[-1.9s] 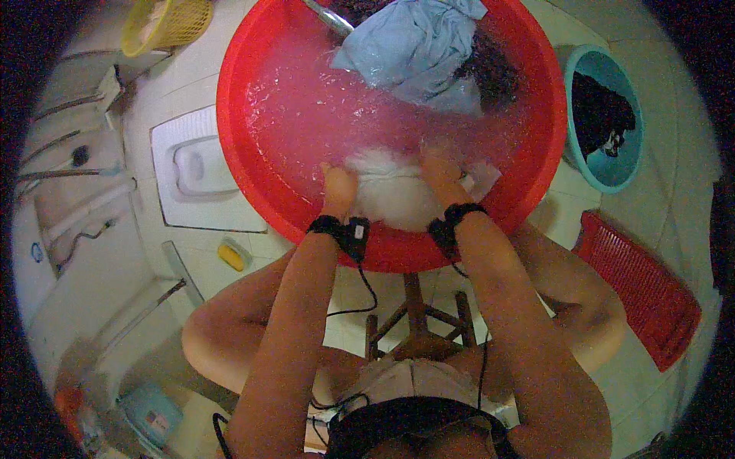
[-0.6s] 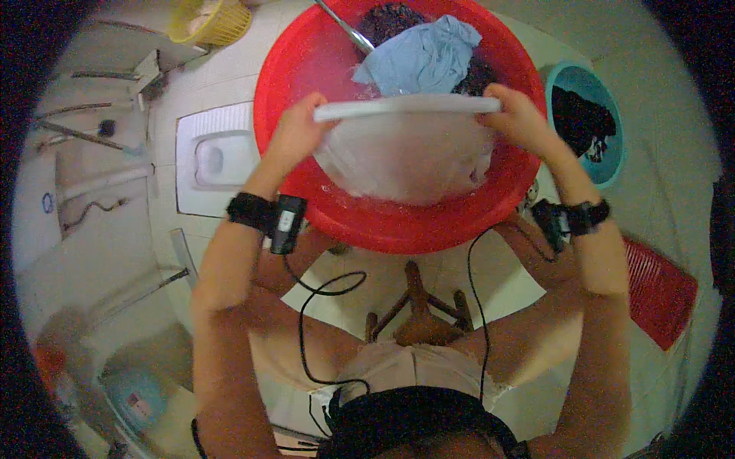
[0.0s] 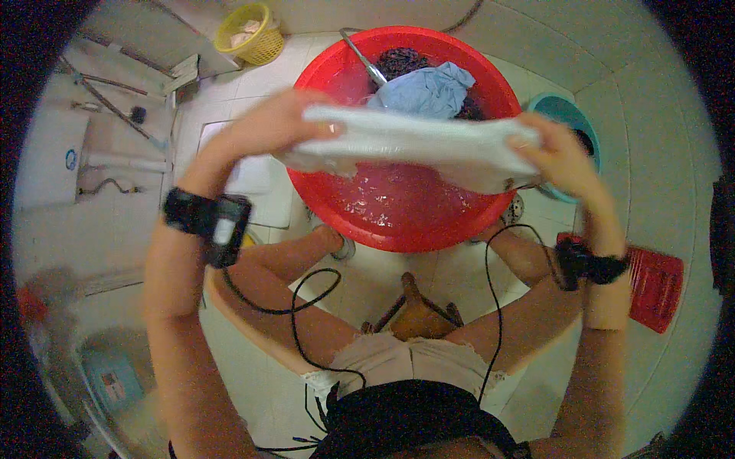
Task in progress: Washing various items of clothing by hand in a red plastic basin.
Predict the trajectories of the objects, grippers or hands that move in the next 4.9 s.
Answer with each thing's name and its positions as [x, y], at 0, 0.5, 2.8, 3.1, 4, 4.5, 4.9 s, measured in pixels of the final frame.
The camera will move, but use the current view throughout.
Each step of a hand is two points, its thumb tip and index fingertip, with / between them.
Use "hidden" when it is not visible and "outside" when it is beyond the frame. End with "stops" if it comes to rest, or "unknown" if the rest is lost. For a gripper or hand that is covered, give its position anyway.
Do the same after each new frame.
white garment with black lettering: [416, 145] [398, 184] [408, 202] [415, 193] [390, 178] [386, 181] [393, 179]
left hand: [339, 130]/[334, 113] [366, 192]/[367, 184] [386, 171]/[391, 178] [389, 170]/[387, 171] [388, 172]/[381, 171] [376, 196]/[362, 180] [380, 164]/[393, 168]
right hand: [511, 142]/[510, 128] [439, 168]/[448, 159] [397, 179]/[401, 178] [422, 162]/[431, 168] [379, 169]/[391, 158] [411, 185]/[417, 171] [400, 187]/[401, 178]

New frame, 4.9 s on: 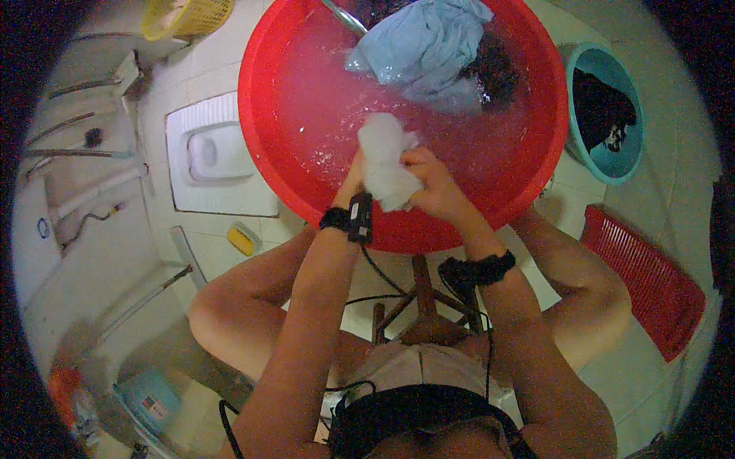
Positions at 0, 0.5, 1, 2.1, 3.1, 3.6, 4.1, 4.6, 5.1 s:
white garment with black lettering: [388, 163] [402, 156] [405, 153] [390, 170] [414, 159] [397, 137] [398, 144] [396, 146] [388, 153]
left hand: [372, 139]/[388, 140] [385, 150]/[381, 139] [383, 175]/[383, 145] [375, 148]/[390, 152] [389, 183]/[392, 169] [336, 131]/[328, 128] [386, 171]/[374, 143] [378, 166]/[372, 150] [321, 146]/[319, 138]
right hand: [397, 185]/[398, 171] [414, 134]/[430, 139] [414, 189]/[406, 149] [378, 153]/[388, 144] [439, 169]/[433, 158] [445, 117]/[450, 105] [456, 143]/[468, 128] [450, 163]/[450, 148] [444, 154]/[441, 135]

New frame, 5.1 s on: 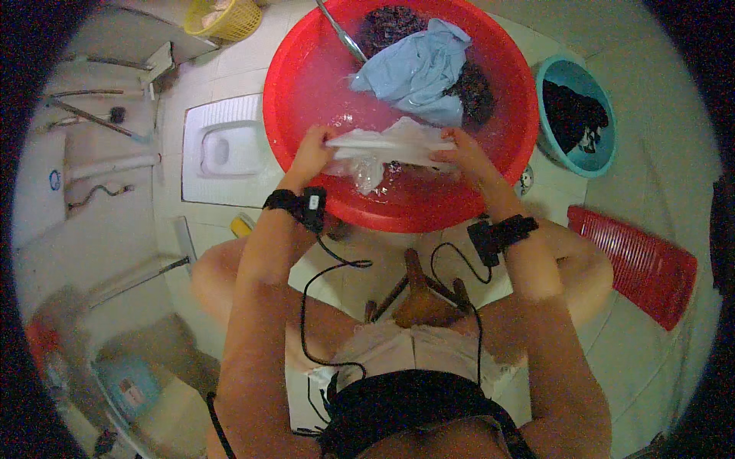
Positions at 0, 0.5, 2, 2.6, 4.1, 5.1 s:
white garment with black lettering: [388, 150] [391, 146] [396, 159] [400, 154] [403, 157] [379, 134]
left hand: [331, 144]/[330, 136] [334, 132]/[336, 118] [371, 163]/[373, 144] [361, 157]/[359, 153] [380, 163]/[381, 154] unknown
right hand: [435, 148]/[433, 135] [459, 131]/[451, 120] [422, 165]/[418, 153] [423, 145]/[427, 141] [428, 162]/[433, 151] unknown

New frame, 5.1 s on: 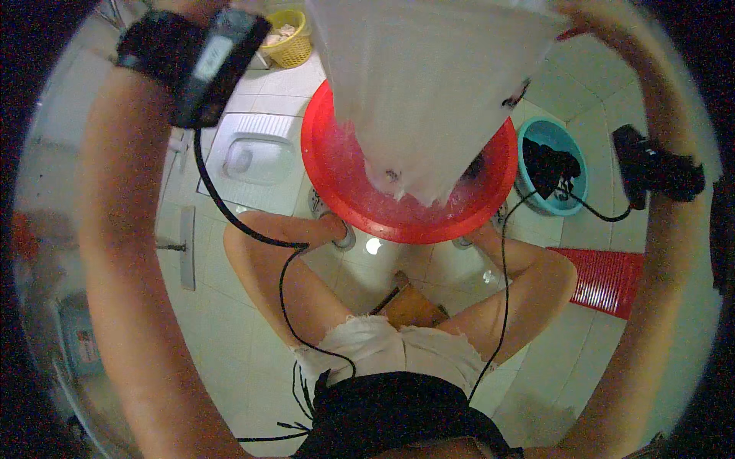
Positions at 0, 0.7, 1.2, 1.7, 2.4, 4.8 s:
white garment with black lettering: [427, 98] [398, 163] [394, 175] [383, 172] [429, 71] [475, 116]
left hand: outside [368, 160]/[373, 150] [372, 194]/[370, 193] [369, 191]/[369, 181] outside [424, 134]/[453, 136]
right hand: [551, 17]/outside [423, 178]/[421, 164] [412, 193]/[416, 184] [410, 197]/[408, 179] [481, 1]/outside [553, 17]/[547, 17]

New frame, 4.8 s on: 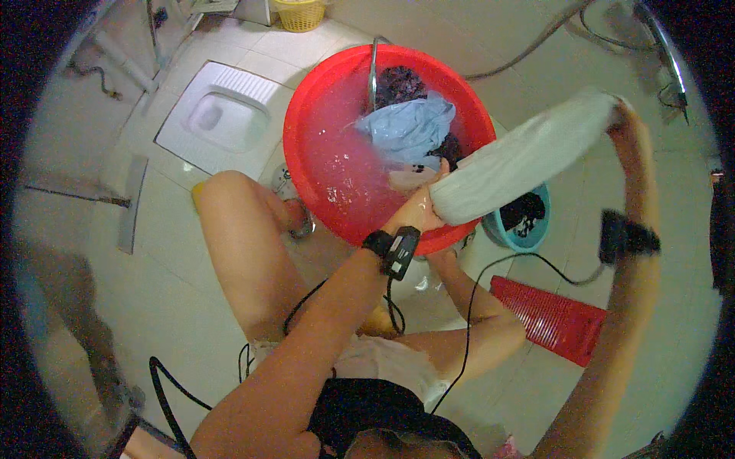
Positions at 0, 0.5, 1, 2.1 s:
white garment with black lettering: [511, 163] [476, 193] [439, 192] [438, 197]
left hand: [453, 161]/[478, 172] [498, 198]/[492, 177] [427, 172]/[441, 180] [428, 176]/[456, 178]
right hand: [627, 110]/[618, 104] [460, 228]/[441, 223] [455, 164]/[438, 161] [459, 193]/[445, 185]

